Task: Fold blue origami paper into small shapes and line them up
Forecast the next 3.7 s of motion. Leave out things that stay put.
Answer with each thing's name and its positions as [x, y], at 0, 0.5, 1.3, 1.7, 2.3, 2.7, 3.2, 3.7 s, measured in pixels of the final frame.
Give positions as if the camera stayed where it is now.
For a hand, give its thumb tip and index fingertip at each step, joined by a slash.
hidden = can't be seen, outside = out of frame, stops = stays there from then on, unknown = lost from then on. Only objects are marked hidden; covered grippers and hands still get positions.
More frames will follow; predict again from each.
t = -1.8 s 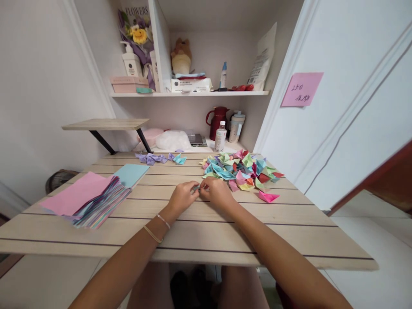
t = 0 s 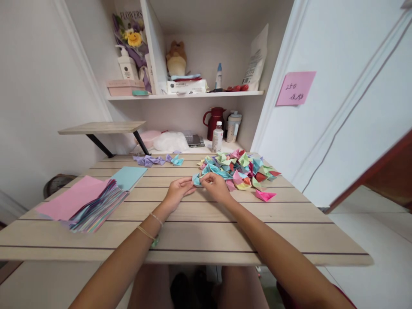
left hand: [193, 184]/[194, 178] [194, 187]/[195, 182] [194, 185]/[193, 184] [193, 184]/[191, 186] [196, 189]/[192, 184] [185, 177]/[185, 174] [184, 178]/[185, 177] [186, 181]/[188, 180]
right hand: [202, 181]/[202, 182] [201, 186]/[199, 187] [197, 187]/[197, 180] [195, 190]/[194, 184] [196, 186]/[196, 187] [202, 181]/[200, 177] [204, 181]/[202, 172] [198, 190]/[197, 188]

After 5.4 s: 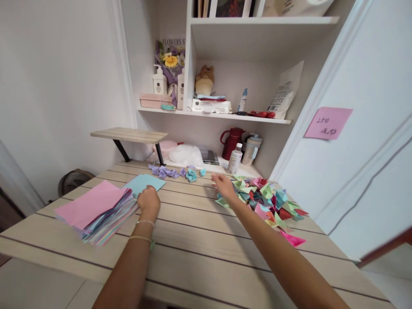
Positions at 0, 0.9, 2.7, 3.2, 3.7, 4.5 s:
light blue origami paper sheet: [144, 185] [213, 200] [209, 221] [204, 227] [213, 215] [216, 222]
left hand: [151, 195]/[151, 191] [195, 197]/[193, 193] [199, 203]/[200, 203] [199, 201]/[198, 206] [206, 210]/[204, 207] [209, 213]/[204, 213]
right hand: [213, 175]/[210, 179] [224, 208]/[220, 205] unknown

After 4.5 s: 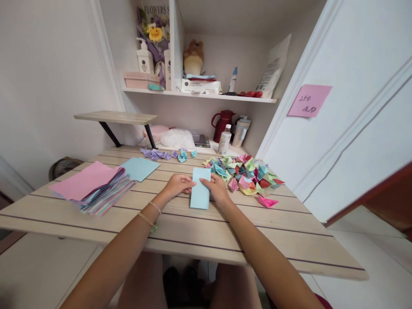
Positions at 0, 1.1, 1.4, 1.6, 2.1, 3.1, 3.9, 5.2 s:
light blue origami paper sheet: [201, 188] [204, 196] [204, 196] [204, 196] [205, 195] [199, 183] [205, 189] [199, 178]
left hand: [197, 185]/[193, 186] [201, 192]/[197, 191] [202, 191]/[198, 191] [202, 191]/[198, 190] [202, 191]/[198, 190] [195, 182]/[191, 182] [200, 187]/[196, 187] [195, 178]/[191, 178]
right hand: [202, 181]/[203, 176] [206, 176]/[206, 177] [206, 177]/[206, 176] [206, 177]/[206, 176] [206, 176]/[206, 177] [206, 178]/[206, 180] [218, 169]/[214, 169] [209, 175]/[207, 179]

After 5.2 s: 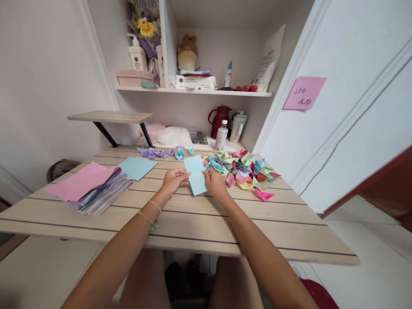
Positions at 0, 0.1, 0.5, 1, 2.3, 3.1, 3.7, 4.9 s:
light blue origami paper sheet: [196, 175] [196, 176] [194, 171] [196, 176] [193, 184] [187, 187] [195, 179] [196, 179]
right hand: [206, 172]/[204, 176] [206, 171]/[204, 176] [211, 169]/[208, 178] [206, 171]/[204, 178] [201, 183]/[203, 183] [197, 190]/[199, 190] [203, 176]/[203, 170] [203, 175]/[203, 174]

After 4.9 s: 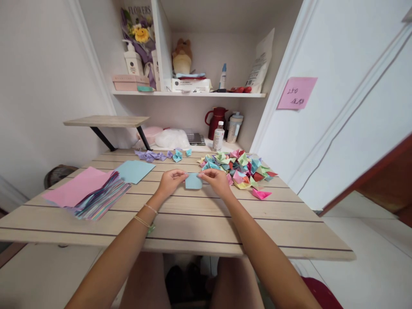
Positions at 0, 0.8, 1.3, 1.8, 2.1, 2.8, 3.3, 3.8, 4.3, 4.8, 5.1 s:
light blue origami paper sheet: [193, 181] [195, 181] [193, 178] [191, 191] [186, 175] [191, 173] [187, 166] [192, 170] stops
left hand: [188, 177]/[187, 176] [189, 176]/[188, 176] [187, 174]/[186, 174] [190, 179]/[189, 177] [179, 172]/[177, 171] [183, 176]/[183, 172] [188, 178]/[187, 174] [194, 181]/[194, 178] [195, 184]/[195, 178] [196, 184]/[195, 179] [194, 181]/[193, 180]
right hand: [200, 177]/[200, 175] [202, 172]/[201, 175] [201, 173]/[202, 180] [196, 182]/[195, 183] [192, 191]/[193, 168] [193, 187]/[195, 166] [196, 180]/[195, 176] [199, 176]/[203, 178] [202, 173]/[205, 178] stops

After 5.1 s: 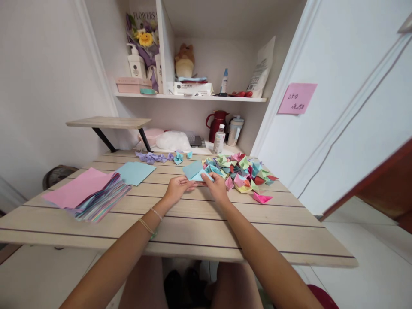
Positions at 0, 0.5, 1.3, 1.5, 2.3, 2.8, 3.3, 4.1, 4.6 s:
light blue origami paper sheet: [195, 171] [196, 171] [198, 171] [198, 170] [191, 173] [191, 176] [190, 176] [188, 173] [186, 170]
left hand: [195, 184]/[195, 182] [195, 183]/[194, 181] [196, 185]/[195, 183] [196, 184]/[194, 182] [196, 184]/[194, 181] [197, 188]/[196, 187] [197, 187]/[196, 185] [196, 183]/[194, 180] [191, 178]/[189, 176]
right hand: [204, 175]/[205, 181] [204, 176]/[206, 181] [205, 175]/[209, 180] [204, 175]/[208, 180] [201, 178]/[204, 179] [200, 181]/[200, 180] [200, 181]/[200, 180] [197, 182]/[202, 177] [222, 168]/[226, 165]

